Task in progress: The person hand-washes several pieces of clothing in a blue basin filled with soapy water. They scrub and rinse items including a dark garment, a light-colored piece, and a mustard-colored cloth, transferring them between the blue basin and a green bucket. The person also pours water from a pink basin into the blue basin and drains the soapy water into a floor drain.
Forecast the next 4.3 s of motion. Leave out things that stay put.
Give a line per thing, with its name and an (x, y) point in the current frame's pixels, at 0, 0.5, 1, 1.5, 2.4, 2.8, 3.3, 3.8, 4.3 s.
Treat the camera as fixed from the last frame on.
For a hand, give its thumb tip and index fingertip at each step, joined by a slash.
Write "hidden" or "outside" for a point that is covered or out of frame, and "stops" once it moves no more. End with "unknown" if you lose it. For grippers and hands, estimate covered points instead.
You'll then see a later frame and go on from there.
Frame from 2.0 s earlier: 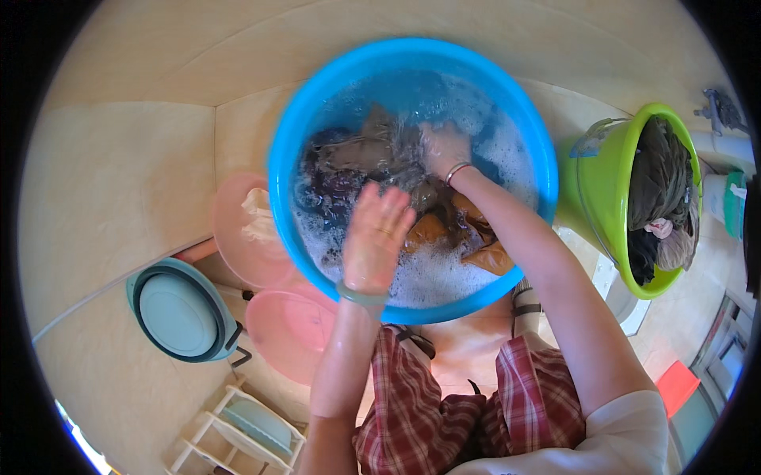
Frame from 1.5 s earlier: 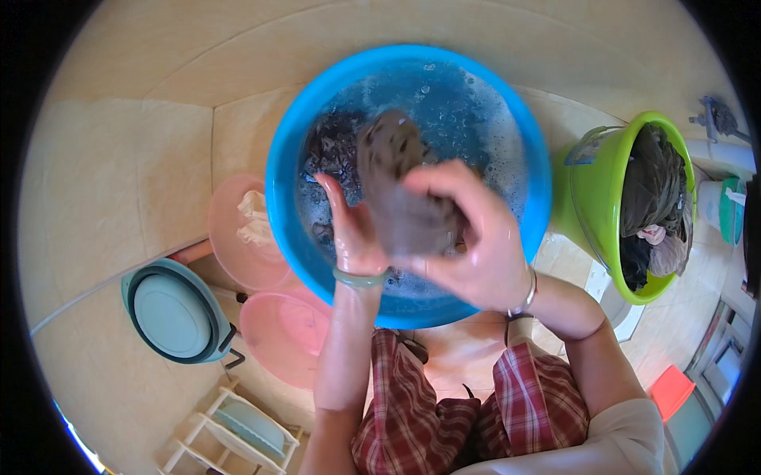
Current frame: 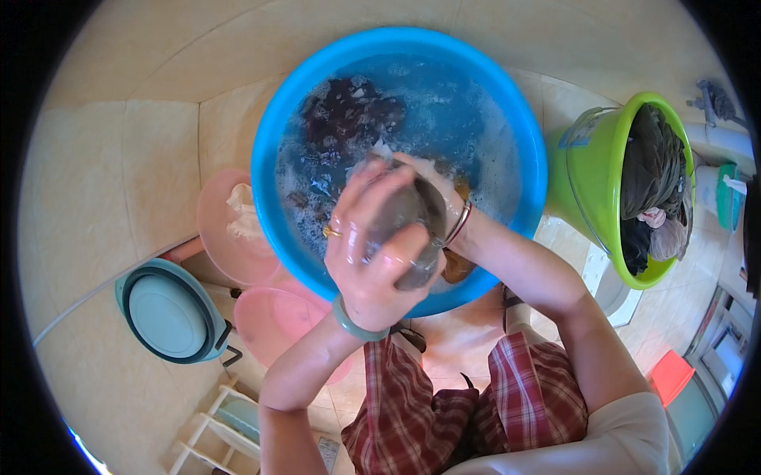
gray-brown garment: (407, 223) (383, 241) (303, 255) (280, 356) (282, 317) stops
dark purple garment: (351, 114) (351, 114) (351, 114) (351, 114) (328, 161) (396, 158) (388, 137) (342, 164) (382, 131)
left hand: (426, 235)/(418, 232) (448, 284)/(448, 291) (339, 261)/(319, 253) (264, 342)/(260, 342) (320, 119)/(358, 118) (359, 131)/(377, 127) (350, 135)/(365, 136) (321, 136)/(351, 129) (328, 128)/(348, 123)
right hand: (393, 152)/(368, 163) (334, 218)/(351, 234) (354, 169)/(337, 202) (333, 208)/(328, 195) (302, 273)/(302, 252) (400, 106)/(396, 107) (419, 127)/(424, 119) (305, 251)/(318, 230) (414, 106)/(424, 96)

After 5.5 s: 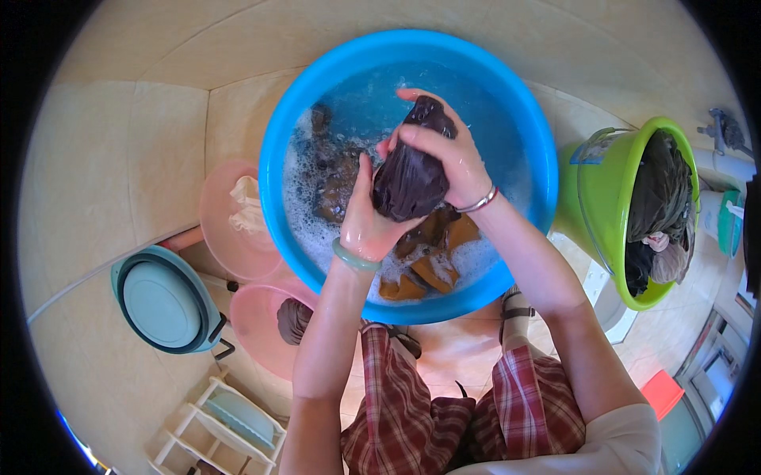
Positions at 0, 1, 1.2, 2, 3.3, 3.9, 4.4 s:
dark purple garment: (415, 164) (394, 194) (397, 198) (286, 332) hidden hidden hidden
small dark gray cloth: (321, 133) (321, 133) (321, 133) (321, 133) (383, 204) (378, 157) (359, 164)
left hand: (365, 154)/(406, 145) (486, 256)/(457, 254) (481, 254)/(457, 257) (283, 311)/(282, 303) (349, 158)/(366, 150) (356, 149)/(366, 143) (340, 149)/(359, 145)
right hand: (410, 132)/(403, 97) (362, 174)/(368, 186) (373, 185)/(362, 194) (314, 194)/(306, 186) (359, 161)/(365, 155) (398, 143)/(394, 140) (327, 218)/(339, 216)

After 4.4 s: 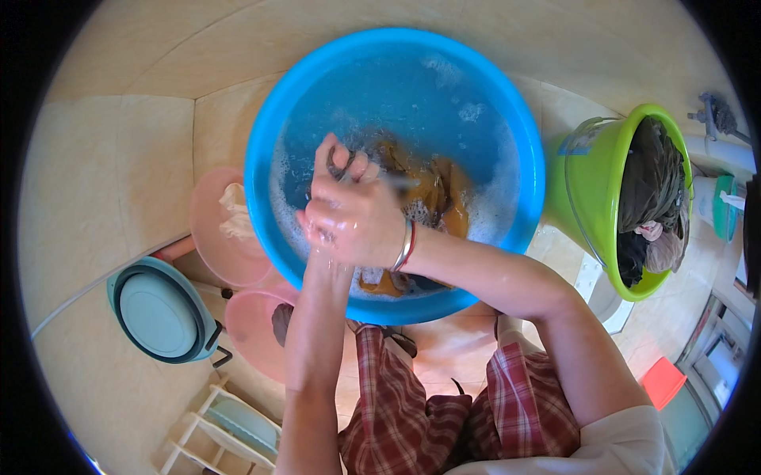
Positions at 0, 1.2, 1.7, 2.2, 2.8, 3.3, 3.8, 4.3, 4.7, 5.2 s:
small dark gray cloth: (340, 167) (347, 169) (368, 159) (346, 158) (360, 192) (370, 200) (260, 327) (266, 306) stops
mustard-colored shorts: (426, 202) (426, 202) (426, 202) (426, 202) (426, 202) (426, 202) (426, 202) (399, 223) (407, 201) (454, 174)
left hand: (321, 153)/(340, 148) (314, 148)/(338, 148) (340, 162)/(344, 153) (294, 152)/(345, 127) (335, 150)/(364, 158) (338, 160)/(359, 158) (262, 309)/(257, 296) (369, 204)/(351, 183) (353, 214)/(338, 196) (242, 232)/(230, 205)
right hand: (311, 223)/(321, 220) (305, 230)/(325, 227) (402, 143)/(403, 134) (330, 223)/(320, 211) (368, 130)/(331, 148) (351, 167)/(345, 142) (333, 275)/(316, 250) (416, 191)/(387, 161) (448, 165)/(435, 135) (555, 96)/(560, 46)

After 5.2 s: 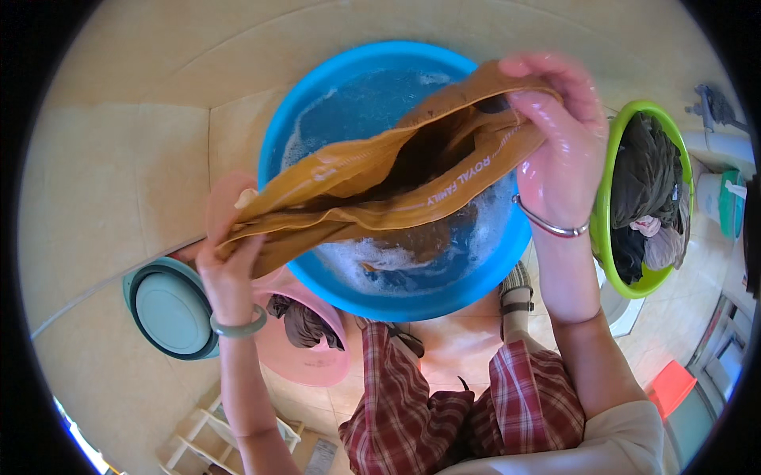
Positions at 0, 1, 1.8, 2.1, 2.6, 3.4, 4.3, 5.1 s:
mustard-colored shorts: (398, 172) (278, 222) (369, 154) (347, 145) (370, 152) (387, 144) (368, 154) (402, 166)
left hand: (254, 233)/(243, 209) (164, 351)/(132, 289) (294, 179)/(285, 153) (358, 189)/(353, 165) (328, 147)/(384, 136) (350, 175)/(361, 167) (303, 152)/(326, 160) (371, 187)/(363, 182)
right hand: (521, 99)/(521, 52) (421, 149)/(423, 119) (436, 161)/(439, 139) (429, 160)/(429, 141) (359, 261)/(349, 254) (411, 158)/(423, 139) (312, 265)/(310, 253) (398, 192)/(401, 152)

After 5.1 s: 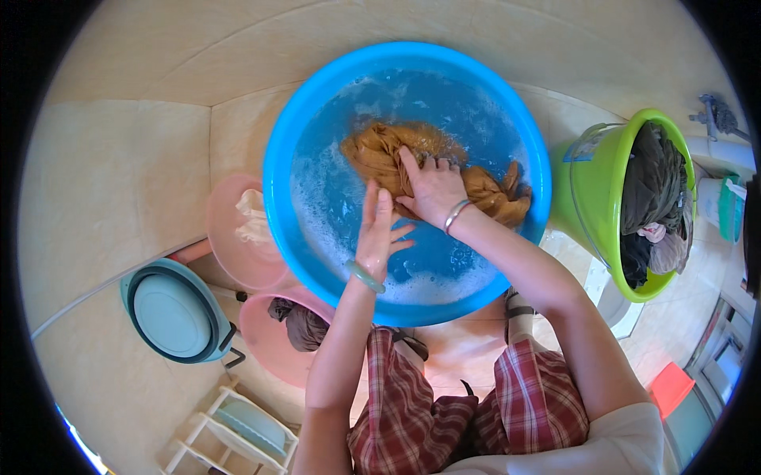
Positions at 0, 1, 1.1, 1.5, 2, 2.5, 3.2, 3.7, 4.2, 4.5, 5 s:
mustard-colored shorts: (416, 169) (380, 182) (375, 181) (390, 173) (378, 171) (390, 212) (421, 228) (424, 229) (415, 231) (415, 238) (420, 217)
left hand: (382, 190)/(371, 184) (353, 155)/(377, 143) (342, 161)/(362, 146) (345, 159)/(356, 147) (391, 230)/(412, 227) (364, 201)/(394, 184) (418, 210)/(434, 208) (398, 199)/(400, 177) (394, 197)/(438, 182) (393, 199)/(437, 186) (447, 217)/(413, 183)
right hand: (408, 194)/(410, 153) (326, 272)/(324, 247) (321, 248)/(332, 232) (411, 128)/(418, 135) (409, 154)/(421, 132) (419, 297)/(412, 288) (390, 163)/(391, 149) (404, 162)/(405, 108) (456, 145)/(393, 130) (429, 155)/(396, 134) (384, 150)/(383, 166)

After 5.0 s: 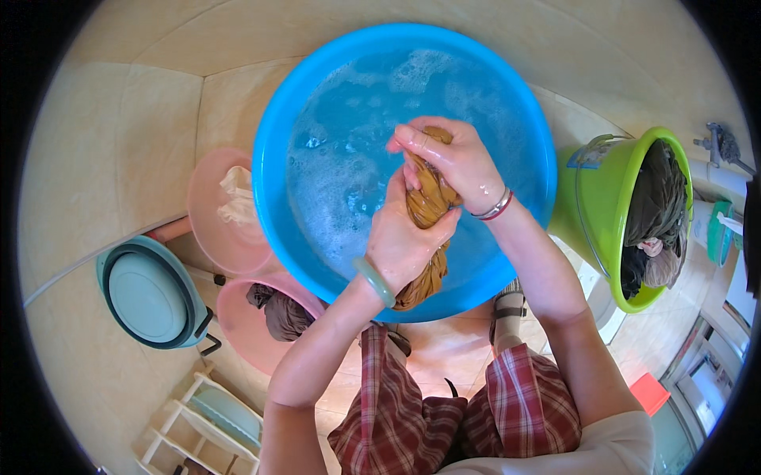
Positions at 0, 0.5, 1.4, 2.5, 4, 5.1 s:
mustard-colored shorts: (428, 208) (390, 213) (444, 202) (231, 320) (292, 382) (292, 382)
green bucket of clothes: (625, 216) (625, 216) (625, 216) (625, 216) (639, 187) (642, 184)
left hand: (454, 211)/(420, 171) (397, 187)/(394, 177) (459, 253)/(418, 171) (223, 324)/(229, 306) (360, 283)/(352, 266) (353, 275)/(344, 261)
right hand: (400, 133)/(395, 150) (378, 169)/(375, 136) (427, 175)/(391, 170) (403, 234)/(396, 188) (627, 218)/(618, 212) (498, 248)/(491, 241)

